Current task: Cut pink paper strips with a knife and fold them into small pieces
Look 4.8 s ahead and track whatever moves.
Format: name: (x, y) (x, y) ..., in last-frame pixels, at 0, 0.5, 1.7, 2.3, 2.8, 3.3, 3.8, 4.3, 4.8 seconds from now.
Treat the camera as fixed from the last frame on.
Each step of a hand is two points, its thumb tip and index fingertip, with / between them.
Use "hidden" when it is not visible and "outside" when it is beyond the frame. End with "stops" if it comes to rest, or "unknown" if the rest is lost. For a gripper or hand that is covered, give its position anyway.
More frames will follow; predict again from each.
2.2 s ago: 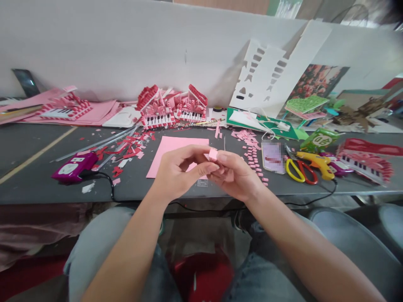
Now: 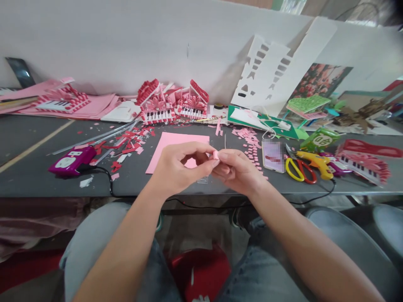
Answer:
small pink paper strip: (215, 155) (208, 160) (212, 160) (208, 165) (212, 163) (212, 165) (210, 173) hidden hidden
clear plastic ruler: (203, 169) (203, 169) (203, 169) (203, 169) (203, 169) (203, 169) (203, 169) (203, 161) (204, 157)
left hand: (217, 160)/(216, 158) (207, 165)/(208, 166) (211, 165)/(211, 163) (208, 169)/(209, 170) (212, 168)/(215, 166) (212, 169)/(214, 170) (210, 178)/(212, 179) (205, 164)/(208, 159) (204, 163)/(204, 158)
right hand: (217, 153)/(226, 171) (210, 159)/(212, 170) (218, 158)/(219, 168) (208, 163)/(207, 171) (215, 162)/(218, 172) (215, 163)/(218, 173) (212, 174)/(212, 179) (239, 180)/(243, 182) (233, 162)/(233, 165)

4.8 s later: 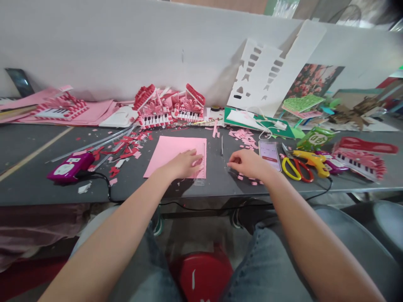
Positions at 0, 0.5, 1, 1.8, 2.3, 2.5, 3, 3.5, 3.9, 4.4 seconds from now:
stack of pink paper sheets: (177, 155) (177, 155) (177, 155) (177, 155) (176, 157) (177, 156) (176, 156) (178, 156) (159, 120) (173, 107)
clear plastic ruler: (201, 159) (201, 157) (199, 157) (199, 157) (199, 157) (199, 157) (199, 153) (217, 152) (217, 154) (219, 158)
slim metal craft knife: (222, 146) (221, 144) (215, 148) (212, 148) (212, 148) (212, 148) (212, 148) (212, 148) hidden hidden
left hand: (201, 165)/(202, 160) (200, 161)/(200, 158) (177, 144)/(177, 137) (150, 145)/(150, 143) (150, 144)/(149, 142) (156, 147)/(154, 145) (159, 154)/(159, 142) (161, 152)/(160, 142) (146, 135)/(135, 124) (170, 138)/(162, 132)
right hand: (230, 164)/(230, 166) (223, 149)/(219, 144) (214, 159)/(214, 162) (206, 154)/(208, 153) (209, 152)/(211, 153) (206, 154)/(208, 155) (193, 170)/(192, 173) (214, 161)/(214, 165) (208, 143)/(210, 144) (206, 134)/(211, 130)

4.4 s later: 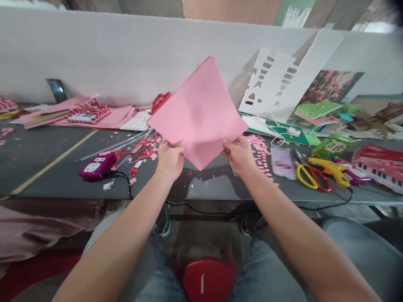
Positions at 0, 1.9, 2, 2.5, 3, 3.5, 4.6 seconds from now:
stack of pink paper sheets: (198, 114) (208, 121) (208, 128) (201, 135) (201, 136) (201, 135) (201, 132)
right hand: (222, 138)/(226, 135) (233, 126)/(232, 121) (228, 130)/(228, 127) (223, 139)/(224, 133) (222, 138)/(224, 134) (222, 139)/(221, 136) (221, 140)/(219, 137)

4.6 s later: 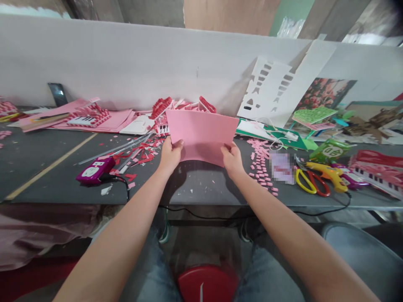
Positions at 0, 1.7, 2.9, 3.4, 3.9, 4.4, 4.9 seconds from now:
stack of pink paper sheets: (201, 137) (206, 131) (200, 168) stops
right hand: (221, 145)/(219, 142) (229, 142)/(226, 138) (226, 165)/(221, 163) (225, 163)/(221, 160) (225, 165)/(221, 160) (254, 146)/(250, 142) (220, 171)/(218, 170)

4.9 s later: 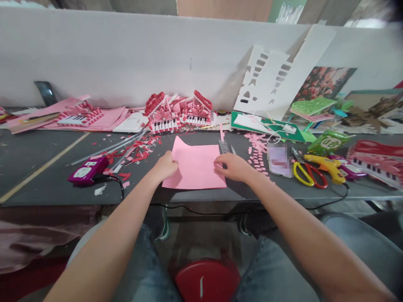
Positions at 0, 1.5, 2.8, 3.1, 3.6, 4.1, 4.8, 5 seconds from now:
clear plastic ruler: (227, 154) (229, 165) (216, 163) stops
slim metal craft knife: (234, 153) (234, 153) (234, 153) (234, 153) (234, 156) (234, 149) (242, 149) (243, 150)
left hand: (175, 163)/(175, 160) (219, 185)/(211, 164) (212, 165)/(212, 161) (211, 166)/(214, 159) (213, 166)/(214, 156) stops
right hand: (216, 167)/(214, 166) (231, 195)/(229, 181) (217, 183)/(213, 184) (222, 177)/(218, 175) (236, 161)/(232, 153) (237, 154)/(229, 146) (237, 143)/(244, 151) (237, 144)/(244, 153)

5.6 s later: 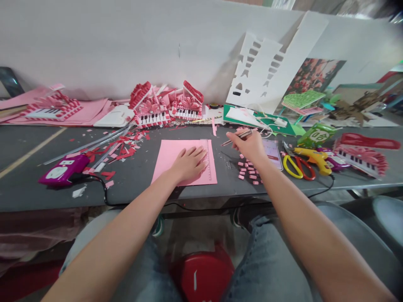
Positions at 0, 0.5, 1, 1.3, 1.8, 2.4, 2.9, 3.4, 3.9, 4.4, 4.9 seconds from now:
slim metal craft knife: (237, 138) (221, 140) (214, 145) (214, 147) (222, 146) (216, 140) (214, 146) (220, 145) (220, 137) (216, 142) (219, 137)
left hand: (206, 162)/(208, 151) (206, 160)/(207, 152) (205, 157)/(206, 152) (204, 157)/(206, 150) (205, 154)/(208, 152) stops
right hand: (228, 134)/(231, 141) (216, 137)/(214, 144) (211, 144)/(209, 148) (211, 146)/(211, 153) (221, 143)/(220, 151) (212, 137)/(215, 146) (210, 143)/(214, 152) (214, 143)/(216, 148) (213, 134)/(216, 142) (210, 139)/(217, 147) (211, 133)/(217, 142)

